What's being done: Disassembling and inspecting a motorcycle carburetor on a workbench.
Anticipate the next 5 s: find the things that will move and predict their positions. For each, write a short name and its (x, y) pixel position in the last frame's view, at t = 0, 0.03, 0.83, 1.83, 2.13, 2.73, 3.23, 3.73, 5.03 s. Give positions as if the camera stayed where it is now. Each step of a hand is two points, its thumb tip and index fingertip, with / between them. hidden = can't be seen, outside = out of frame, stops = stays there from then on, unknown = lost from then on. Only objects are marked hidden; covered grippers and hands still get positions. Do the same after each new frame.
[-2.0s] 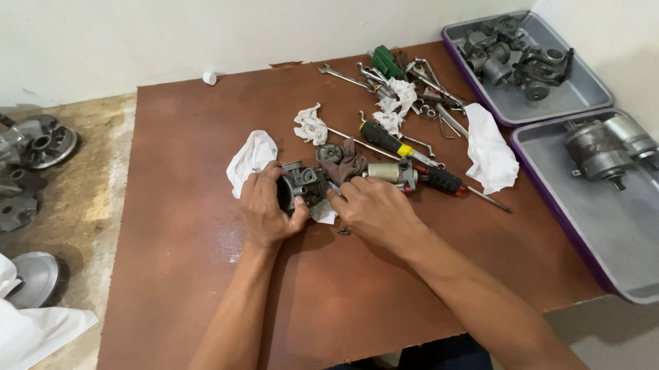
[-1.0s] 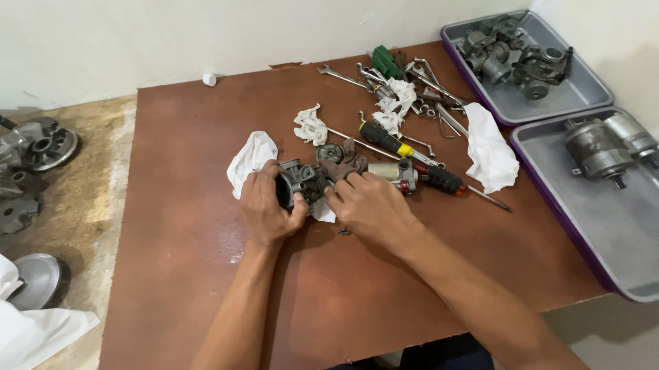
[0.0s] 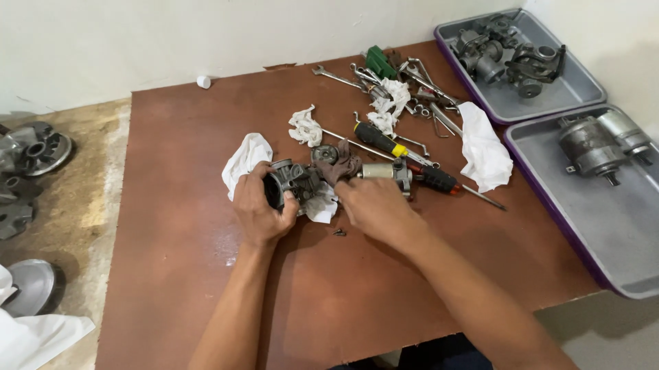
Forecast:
grey metal carburetor body: (291, 184) (292, 184) (286, 183) (278, 179) (280, 180) (279, 178) (279, 180) (254, 181) (223, 186)
round metal carburetor cap: (323, 155) (323, 155) (323, 155) (320, 138) (321, 131) (302, 146) (324, 162) hidden (325, 165)
brown rag: (341, 165) (341, 165) (341, 165) (319, 166) (314, 176) stops
left hand: (291, 191)/(273, 171) (291, 191)/(273, 171) (289, 186)/(267, 164) (283, 185)/(256, 156) (286, 190)/(262, 155) (288, 194)/(254, 150) (278, 197)/(263, 156) (233, 188)/(234, 164) (202, 183)/(221, 172)
right hand: (351, 195)/(345, 195) (352, 197)/(346, 198) (336, 156)/(332, 152) (320, 150)/(327, 132) (325, 144)/(328, 124) (310, 159)/(310, 138) (321, 168)/(326, 153) (304, 194)/(298, 166) (343, 224)/(338, 227)

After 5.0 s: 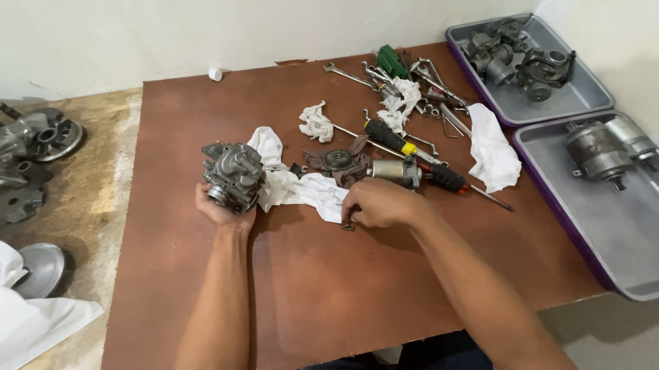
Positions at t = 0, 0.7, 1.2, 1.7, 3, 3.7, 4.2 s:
grey metal carburetor body: (234, 177) (232, 176) (235, 178) (235, 178) (252, 179) (271, 185) (290, 194)
left hand: (214, 173)/(232, 163) (213, 176)/(232, 166) (214, 176)/(231, 166) (213, 176)/(231, 167) (222, 177)/(235, 177) (249, 180)/(256, 154) (269, 197)/(281, 165)
right hand: (353, 219)/(346, 222) (358, 183)/(349, 176) (349, 199)/(347, 198) (352, 195)/(335, 192) (339, 152)/(337, 143) (331, 158)/(337, 153) (332, 165)/(339, 151)

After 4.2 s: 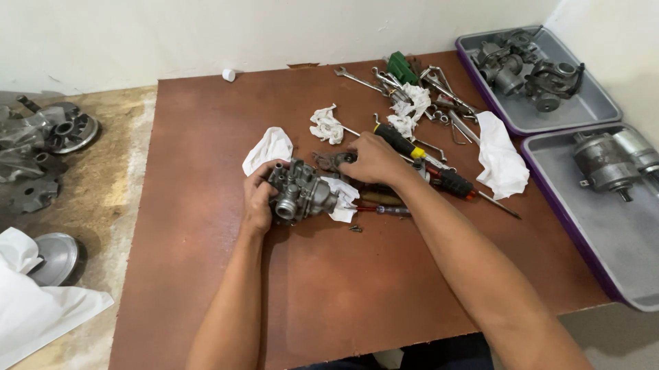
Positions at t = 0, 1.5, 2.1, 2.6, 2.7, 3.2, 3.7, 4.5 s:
grey metal carburetor body: (300, 192) (324, 189) (329, 190) (332, 189) (331, 189) (330, 188) (338, 189) (338, 188)
round metal carburetor cap: (347, 159) (335, 159) (342, 162) (329, 182) (329, 183) (331, 181) (344, 169) (342, 168)
left hand: (279, 194)/(292, 164) (322, 206)/(307, 145) (334, 202)/(307, 142) (332, 199)/(301, 141) (330, 200)/(297, 141) (341, 199)/(280, 140) (349, 216)/(306, 141) (355, 217)/(325, 151)
right hand: (342, 165)/(348, 152) (339, 176)/(332, 149) (336, 186)/(340, 143) (326, 201)/(328, 161) (326, 200)/(328, 161) (327, 201)/(334, 163) (342, 191)/(347, 151) (366, 159)/(346, 146)

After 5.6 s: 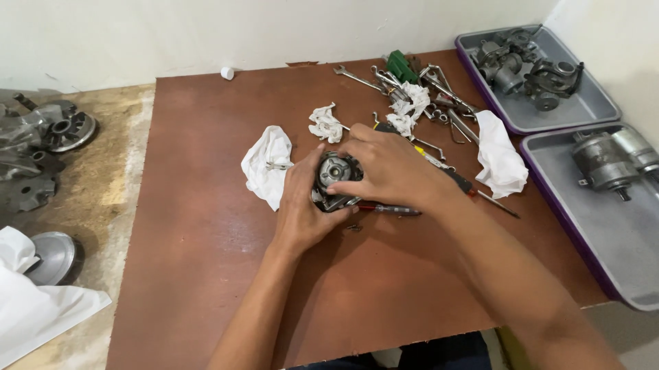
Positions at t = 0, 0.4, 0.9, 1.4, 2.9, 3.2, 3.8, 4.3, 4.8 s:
round metal carburetor cap: (335, 172) (330, 173) (332, 176) (336, 162) (329, 160) (329, 158) (329, 160) stops
left hand: (356, 211)/(321, 144) (355, 207)/(325, 147) (351, 206)/(318, 150) (350, 205)/(294, 140) (348, 204)/(303, 144) (352, 205)/(294, 143) (350, 205)/(291, 141) (352, 206)/(294, 141) (352, 203)/(324, 143)
right hand: (329, 192)/(343, 156) (341, 195)/(326, 160) (340, 199)/(326, 161) (329, 179)/(348, 152) (327, 182)/(341, 154) (329, 177)/(340, 147) (325, 179)/(340, 153) (326, 184)/(344, 155) (326, 185)/(343, 154)

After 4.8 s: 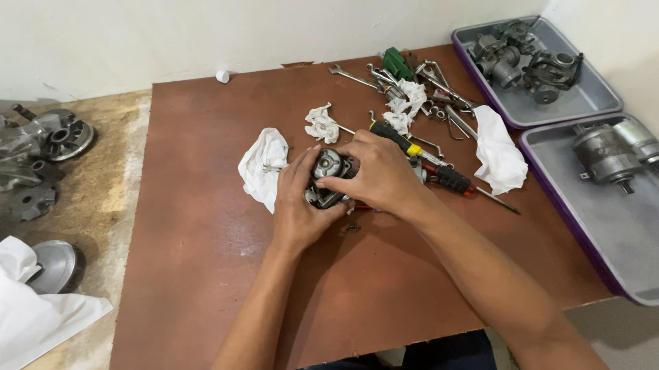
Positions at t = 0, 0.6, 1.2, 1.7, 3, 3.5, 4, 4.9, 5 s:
round metal carburetor cap: (327, 164) (330, 165) (338, 172) (339, 171) (335, 167) stops
left hand: (349, 204)/(319, 145) (354, 206)/(322, 146) (356, 211)/(333, 153) (358, 210)/(334, 152) (357, 208)/(328, 148) (357, 207)/(327, 148) stops
right hand: (322, 187)/(338, 155) (374, 151)/(358, 140) (373, 171)/(366, 162) (367, 175)/(358, 173) (359, 172)/(356, 165) (357, 172)/(355, 167) (357, 170)/(354, 166) (355, 167)/(354, 165) (354, 166)/(351, 162)

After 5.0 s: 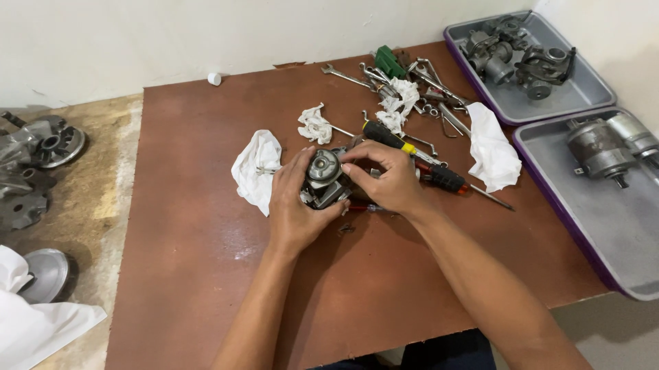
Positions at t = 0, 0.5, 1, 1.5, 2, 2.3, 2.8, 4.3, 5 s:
grey metal carburetor body: (325, 181) (322, 177) (316, 175) (316, 175) (317, 176) (318, 175) (316, 176) (320, 165) (331, 161)
round metal carburetor cap: (322, 165) (318, 162) (310, 161) (309, 160) (310, 161) (311, 161) (310, 161) (315, 151) (331, 146)
long screwdriver with red and black handle: (428, 173) (428, 170) (428, 168) (428, 168) (429, 147) (421, 118) (370, 87) (360, 26) (364, 6)
left hand: (347, 205)/(314, 147) (346, 203)/(308, 144) (341, 200)/(298, 146) (341, 201)/(297, 146) (341, 201)/(298, 145) (343, 200)/(298, 144) (337, 200)/(299, 148) (339, 194)/(305, 140) (338, 194)/(327, 133)
right hand: (345, 166)/(342, 162) (399, 152)/(392, 141) (438, 181)/(439, 166) (438, 190)/(443, 169) (453, 160)/(452, 140) (437, 113)/(470, 81) (384, 59)/(394, 18) (369, 37)/(346, 15) (375, 29)/(350, 14)

